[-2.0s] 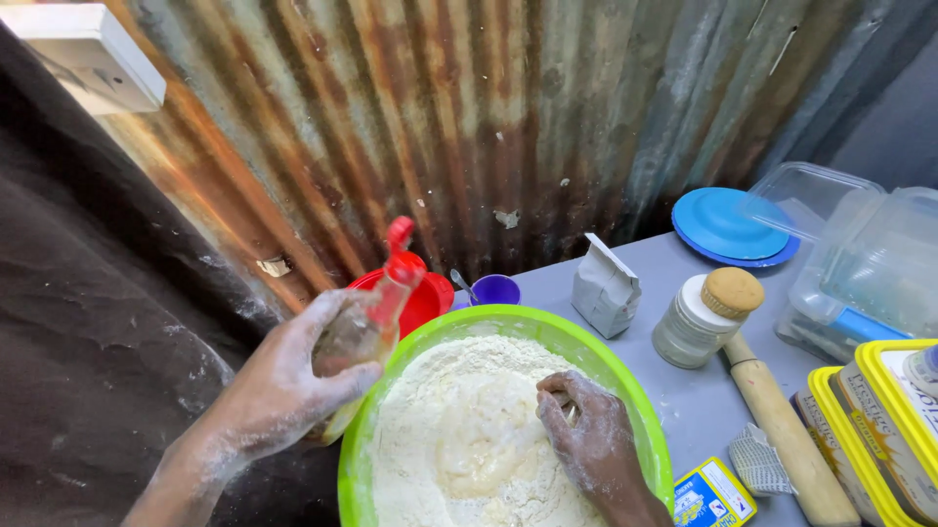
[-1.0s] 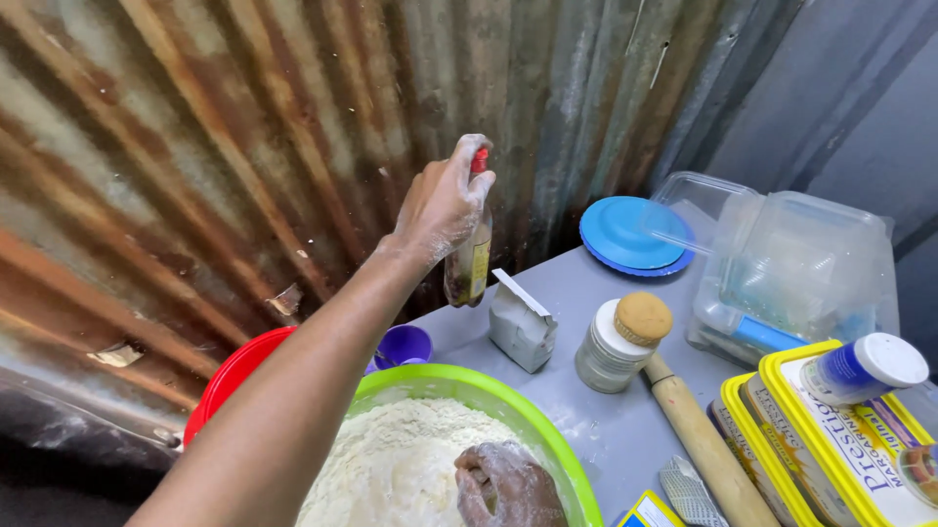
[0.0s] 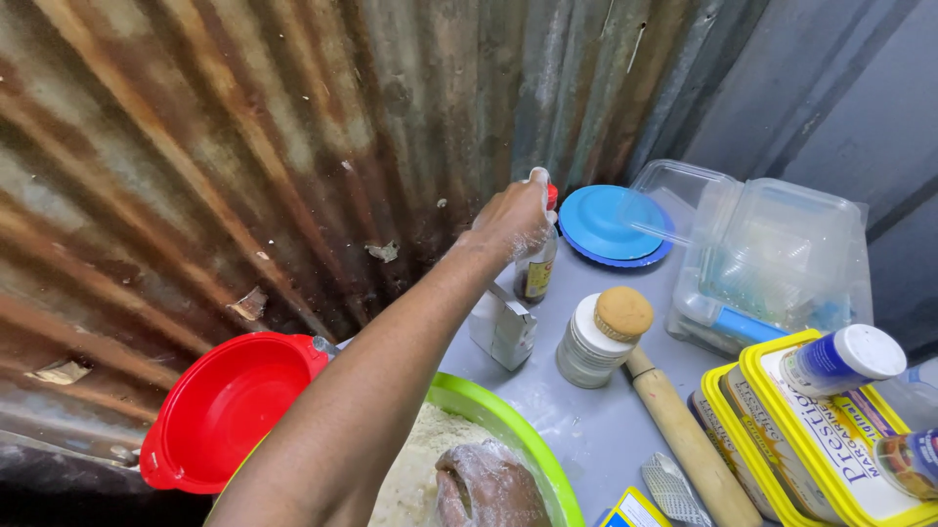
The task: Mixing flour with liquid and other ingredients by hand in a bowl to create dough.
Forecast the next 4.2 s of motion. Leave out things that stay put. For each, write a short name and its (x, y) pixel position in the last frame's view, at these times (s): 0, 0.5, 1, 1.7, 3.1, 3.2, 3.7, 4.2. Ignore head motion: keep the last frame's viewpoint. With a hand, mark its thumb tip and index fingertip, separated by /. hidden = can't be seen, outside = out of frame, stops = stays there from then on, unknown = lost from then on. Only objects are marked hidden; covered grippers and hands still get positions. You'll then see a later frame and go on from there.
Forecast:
large green mixing bowl: (447, 468) (447, 468) (441, 474) (463, 481) (458, 475) stops
flour and dough mixture: (418, 471) (418, 471) (415, 486) (442, 503) (437, 496) (438, 500) (444, 492) (433, 493)
left hand: (551, 217)/(542, 189) (470, 237)/(454, 190) outside outside outside outside outside outside
right hand: (446, 475)/(445, 468) (450, 473)/(440, 452) (423, 490)/(406, 471) outside outside outside outside outside

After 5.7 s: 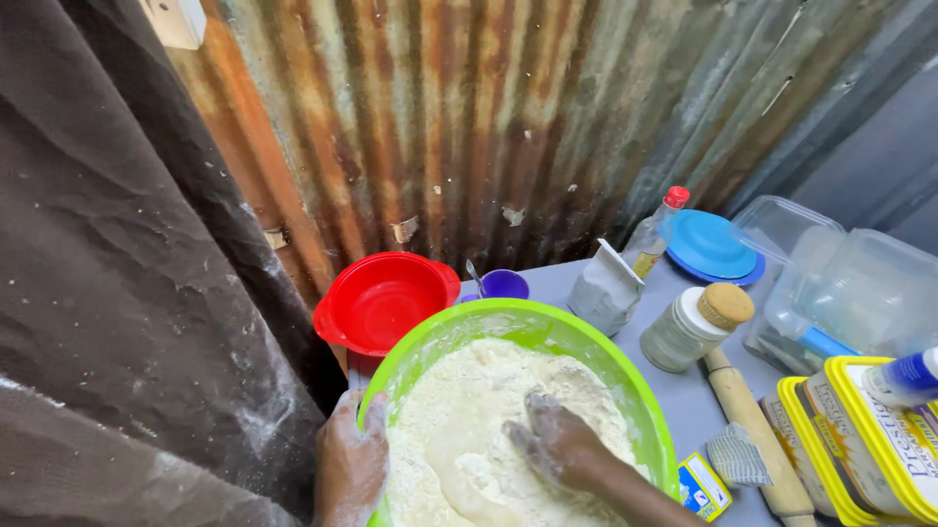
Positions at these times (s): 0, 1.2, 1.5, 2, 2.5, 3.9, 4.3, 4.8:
large green mixing bowl: (516, 430) (504, 457) (500, 466) (501, 465) (500, 452) stops
flour and dough mixture: (501, 436) (499, 469) (484, 486) (496, 484) (488, 471) (482, 466) stops
left hand: (380, 395)/(377, 398) (367, 485)/(351, 478) (374, 443)/(357, 433) (384, 405)/(376, 393) (386, 397)/(373, 386) (376, 412)/(364, 398) (372, 418)/(356, 406) (370, 410)/(356, 410)
right hand: (509, 421)/(531, 392) (471, 423)/(487, 424) (507, 406)/(520, 434) (510, 421)/(538, 416) (487, 374)/(497, 365) (540, 430)/(562, 436) (498, 415)/(530, 426) (432, 407)/(452, 380)

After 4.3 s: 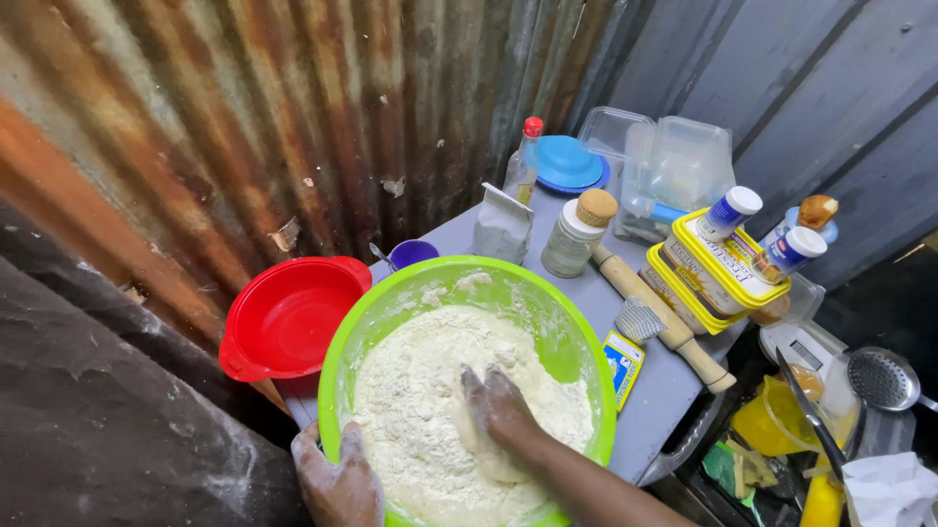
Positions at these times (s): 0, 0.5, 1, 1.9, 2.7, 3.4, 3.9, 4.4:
large green mixing bowl: (467, 398) (472, 394) (471, 393) (477, 377) (486, 384) (496, 389) (502, 399) (492, 392)
flour and dough mixture: (462, 413) (464, 410) (461, 411) (465, 393) (480, 398) (496, 404) (492, 416) (488, 412)
left hand: (349, 424)/(325, 422) (345, 417)/(328, 425) (347, 420)/(326, 425) (352, 419)/(332, 415) (358, 407)/(349, 402) (365, 402)/(365, 403) (372, 382)/(359, 383) (363, 468)/(336, 450)
right hand: (466, 366)/(491, 365) (405, 386)/(410, 357) (481, 357)/(519, 373) (371, 371)/(390, 384) (436, 339)/(437, 336) (461, 378)/(473, 376) (484, 416)/(482, 409) (389, 426)/(402, 429)

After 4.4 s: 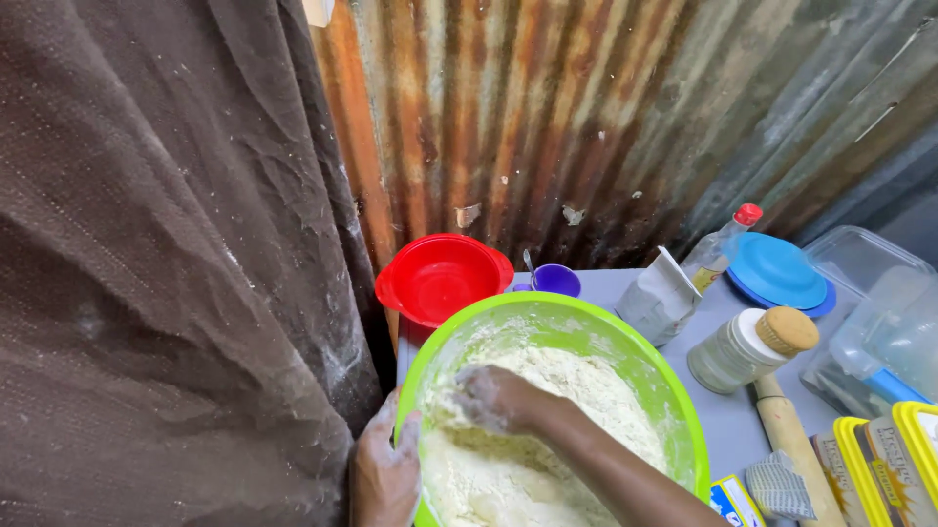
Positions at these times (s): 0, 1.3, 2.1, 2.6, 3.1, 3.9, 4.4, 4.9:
left hand: (411, 411)/(401, 387) (432, 367)/(431, 348) (442, 350)/(441, 336) (426, 367)/(424, 353) (431, 358)/(432, 356) stops
right hand: (447, 393)/(456, 405) (563, 416)/(558, 409) (531, 432)/(527, 414) (445, 401)/(445, 401) (547, 413)/(574, 416) (458, 379)/(481, 391) (512, 448)/(519, 432) (542, 385)/(570, 402)

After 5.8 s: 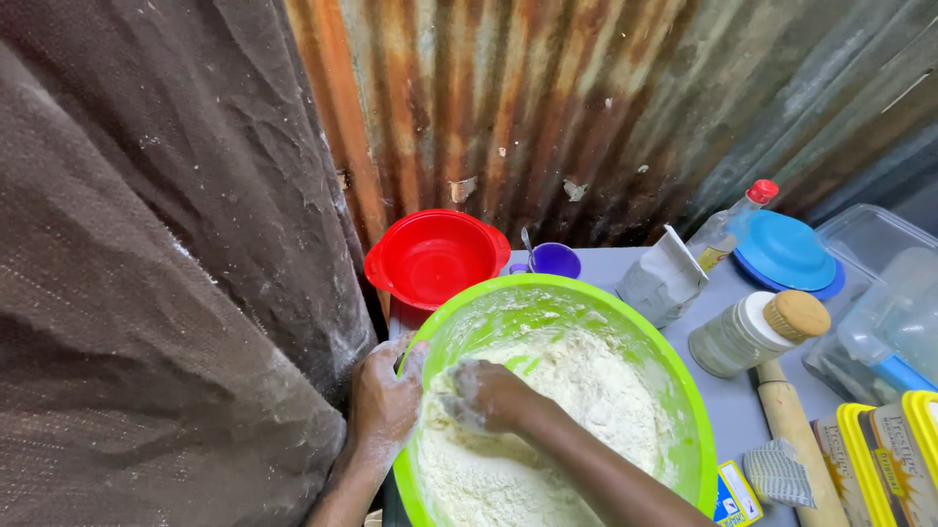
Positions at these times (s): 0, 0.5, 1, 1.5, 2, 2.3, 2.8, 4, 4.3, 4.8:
large green mixing bowl: (554, 416) (550, 413) (555, 420) (562, 415) (566, 433) (559, 425) (553, 433) (550, 435) (546, 429) (536, 438)
flour and dough mixture: (539, 435) (532, 437) (534, 437) (542, 434) (542, 446) (540, 435) (534, 445) (523, 448) (523, 441) (524, 451)
left hand: (418, 345)/(427, 340) (421, 343)/(428, 340) (425, 343)/(433, 342) (433, 343)/(436, 343) (437, 348)/(434, 346) (422, 402)/(405, 368) (441, 337)/(439, 319) (412, 376)/(410, 354) (404, 363)/(407, 347) (404, 373)/(405, 341)
right hand: (442, 398)/(454, 392) (563, 425)/(587, 431) (533, 372)/(539, 367) (529, 404)/(536, 393) (518, 447)/(519, 449) (572, 380)/(582, 378) (500, 423)/(518, 422) (550, 403)/(547, 399) (420, 435)/(439, 434) (549, 380)/(557, 385)

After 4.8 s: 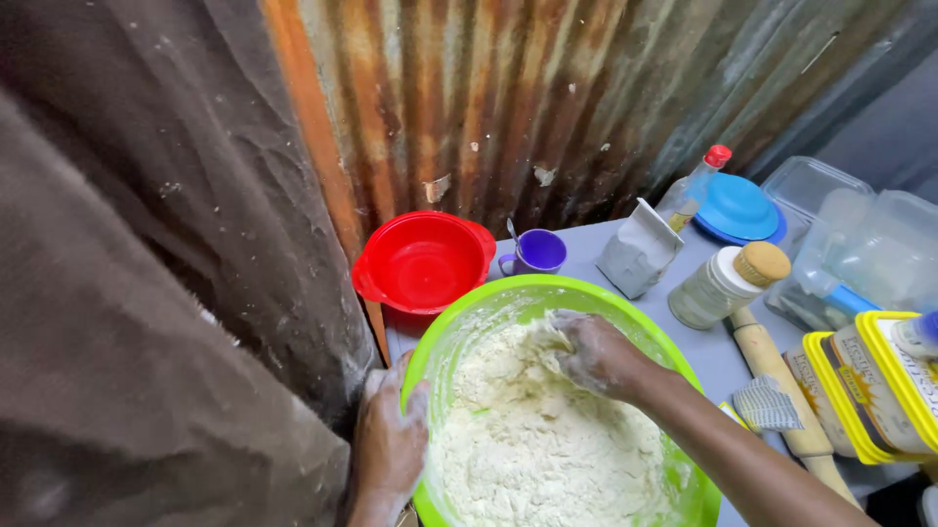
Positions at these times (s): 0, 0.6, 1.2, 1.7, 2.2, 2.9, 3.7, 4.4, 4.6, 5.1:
large green mixing bowl: (558, 417) (555, 414) (559, 413) (559, 420) (573, 435) (566, 412) (582, 420) (584, 422) (585, 427) (593, 423)
flour and dough mixture: (545, 432) (543, 434) (549, 428) (542, 445) (546, 448) (541, 437) (552, 439) (558, 443) (554, 447) (573, 446)
left hand: (419, 380)/(412, 347) (418, 364)/(415, 338) (422, 369)/(416, 345) (429, 372)/(413, 356) (454, 374)/(437, 377) (473, 317)/(445, 322) (464, 354)/(454, 332) (440, 402)/(422, 366) (452, 392)/(433, 361) (453, 392)/(442, 360)
right hand: (556, 360)/(566, 364) (477, 426)/(483, 412) (532, 407)/(516, 388) (514, 390)/(510, 373) (569, 367)/(566, 326) (554, 411)/(546, 394) (565, 414)/(553, 392) (490, 430)/(487, 414) (568, 419)/(556, 404) (484, 469)/(482, 462)

